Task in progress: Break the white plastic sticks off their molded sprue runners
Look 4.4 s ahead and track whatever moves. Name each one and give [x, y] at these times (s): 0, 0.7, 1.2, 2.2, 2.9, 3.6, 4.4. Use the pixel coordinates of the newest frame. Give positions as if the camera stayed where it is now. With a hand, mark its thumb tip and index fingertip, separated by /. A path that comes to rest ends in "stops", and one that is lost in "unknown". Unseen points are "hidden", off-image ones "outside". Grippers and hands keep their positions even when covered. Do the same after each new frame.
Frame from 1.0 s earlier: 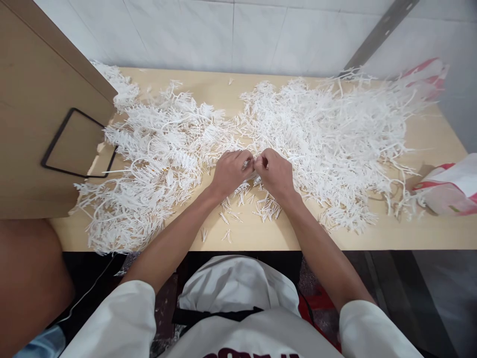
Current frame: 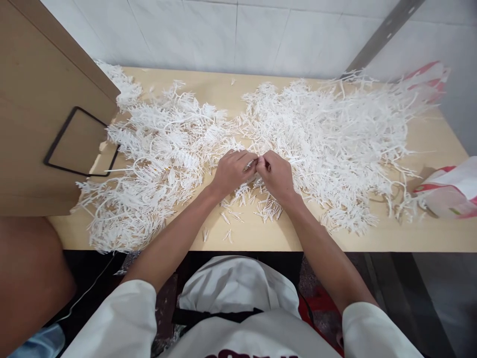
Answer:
white plastic sprue runner with sticks: [255, 168] [252, 162] [253, 161] [249, 169] [252, 170] [249, 174] [241, 182]
left hand: [257, 162]/[256, 162] [256, 159]/[255, 146] [252, 156]/[259, 143] [247, 157]/[249, 156] [252, 157]/[254, 154] [236, 148]/[236, 150] [244, 148]/[244, 151]
right hand: [261, 157]/[265, 167] [257, 157]/[255, 160] [256, 156]/[256, 154] [254, 158]/[253, 156] [257, 156]/[255, 163] [258, 160]/[257, 165] [247, 172]/[248, 180]

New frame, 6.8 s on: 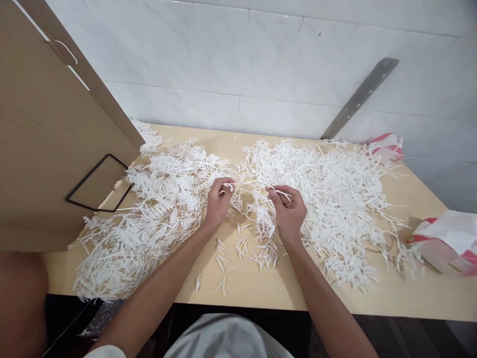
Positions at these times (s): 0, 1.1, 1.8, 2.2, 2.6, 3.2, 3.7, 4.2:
white plastic sprue runner with sticks: [257, 202] [251, 198] [254, 200] [255, 204] [254, 212] [251, 205] [250, 210] [251, 204]
left hand: [234, 185]/[233, 183] [239, 188]/[232, 181] [251, 201]/[246, 194] [251, 200]/[252, 198] [254, 206]/[252, 208] [247, 198]/[248, 200] [252, 205]/[247, 212] [248, 201]/[250, 201]
right hand: [273, 192]/[276, 188] [270, 199]/[262, 196] [254, 203]/[253, 198] [259, 203]/[259, 190] [257, 204]/[258, 208] [256, 202]/[252, 193] [255, 202]/[256, 211] [255, 201]/[252, 190]

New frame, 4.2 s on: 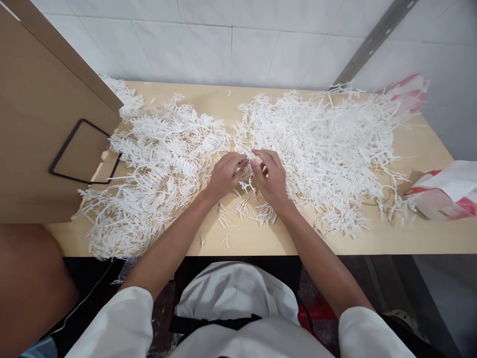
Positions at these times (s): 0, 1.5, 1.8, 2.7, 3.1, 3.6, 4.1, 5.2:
white plastic sprue runner with sticks: [250, 166] [239, 173] [247, 170] [250, 175] [244, 170] [247, 171] [247, 174] [249, 166]
left hand: [247, 163]/[249, 163] [230, 148]/[230, 154] [247, 163]/[248, 162] [252, 166]/[248, 168] [231, 148]/[230, 149] [246, 161]/[245, 162] [248, 159]/[244, 163] [242, 154]/[240, 155]
right hand: [254, 162]/[251, 151] [248, 171]/[248, 176] [251, 164]/[249, 156] [254, 167]/[254, 173] [257, 162]/[253, 162] [247, 168]/[244, 164] [251, 167]/[252, 173] [251, 164]/[249, 155]

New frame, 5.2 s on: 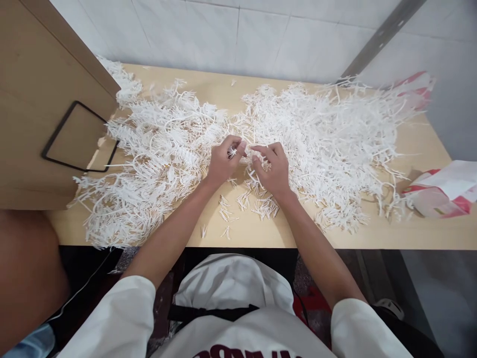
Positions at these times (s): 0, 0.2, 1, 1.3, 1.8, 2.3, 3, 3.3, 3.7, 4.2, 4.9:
left hand: [245, 145]/[243, 147] [250, 151]/[248, 151] [247, 150]/[245, 152] [246, 150]/[244, 151] [232, 134]/[231, 138] [245, 149]/[251, 143] [256, 148]/[256, 146] [259, 153]/[253, 148] [260, 156]/[248, 157] [254, 161]/[252, 160] [253, 160]/[250, 161]
right hand: [254, 156]/[252, 147] [248, 161]/[247, 158] [247, 161]/[246, 165] [248, 161]/[247, 165] [249, 167]/[242, 167] [244, 162]/[245, 151] [262, 149]/[257, 154] [266, 149]/[257, 147] [254, 155]/[255, 150] [257, 153]/[255, 154] [258, 154]/[253, 151]

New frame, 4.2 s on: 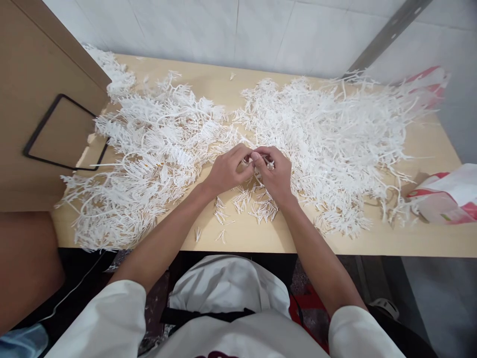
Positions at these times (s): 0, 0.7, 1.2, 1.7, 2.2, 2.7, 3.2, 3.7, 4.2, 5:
left hand: [253, 161]/[250, 160] [251, 160]/[248, 161] [243, 147]/[241, 149] [249, 156]/[250, 157] [245, 156]/[244, 160] [249, 154]/[248, 155] [243, 150]/[241, 152] [245, 153]/[243, 154] [243, 154]/[243, 157] [249, 157]/[250, 157]
right hand: [255, 154]/[253, 154] [256, 155]/[251, 150] [251, 156]/[245, 151] [255, 154]/[252, 162] [253, 159]/[256, 167] [253, 155]/[249, 154] [255, 158]/[250, 157] [251, 159]/[246, 158] [255, 161]/[251, 163] [255, 161]/[252, 157]

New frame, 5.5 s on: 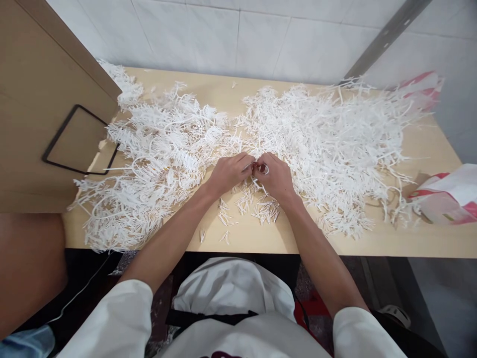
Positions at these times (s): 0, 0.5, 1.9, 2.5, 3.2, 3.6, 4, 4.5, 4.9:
white plastic sprue runner with sticks: [257, 168] [251, 169] [254, 164] [255, 164] [252, 164] [248, 163] [252, 155] [254, 152] [253, 151]
left hand: [248, 164]/[249, 166] [241, 158]/[245, 157] [246, 162]/[250, 162] [246, 151]/[243, 154] [250, 158]/[247, 163] [240, 144]/[240, 149] [228, 151]/[236, 141] [240, 140]/[241, 144] [241, 154]/[243, 145]
right hand: [257, 169]/[258, 170] [255, 171]/[257, 174] [254, 165]/[252, 166] [255, 164]/[254, 169] [250, 162]/[250, 169] [248, 169]/[242, 165] [271, 154]/[261, 145] [273, 155]/[267, 150] [258, 159]/[258, 144]

